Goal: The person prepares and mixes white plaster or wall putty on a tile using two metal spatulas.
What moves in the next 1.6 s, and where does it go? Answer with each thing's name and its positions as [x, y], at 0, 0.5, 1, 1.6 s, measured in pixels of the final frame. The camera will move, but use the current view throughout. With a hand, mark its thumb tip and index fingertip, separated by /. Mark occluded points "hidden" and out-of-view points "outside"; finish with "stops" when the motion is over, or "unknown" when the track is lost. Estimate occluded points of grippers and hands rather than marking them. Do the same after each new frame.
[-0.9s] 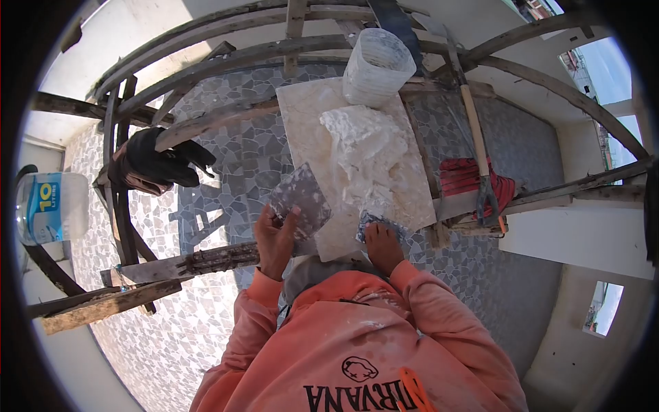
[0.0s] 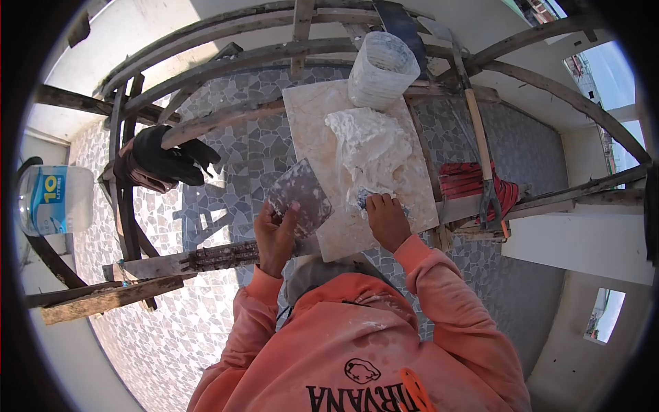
bluish plaster-coated metal spatula: [381, 203] [379, 212] [385, 204] [366, 218]
right hand: [374, 215]/[373, 205] [371, 227]/[370, 216] [375, 215]/[375, 206] [362, 232]/[360, 223]

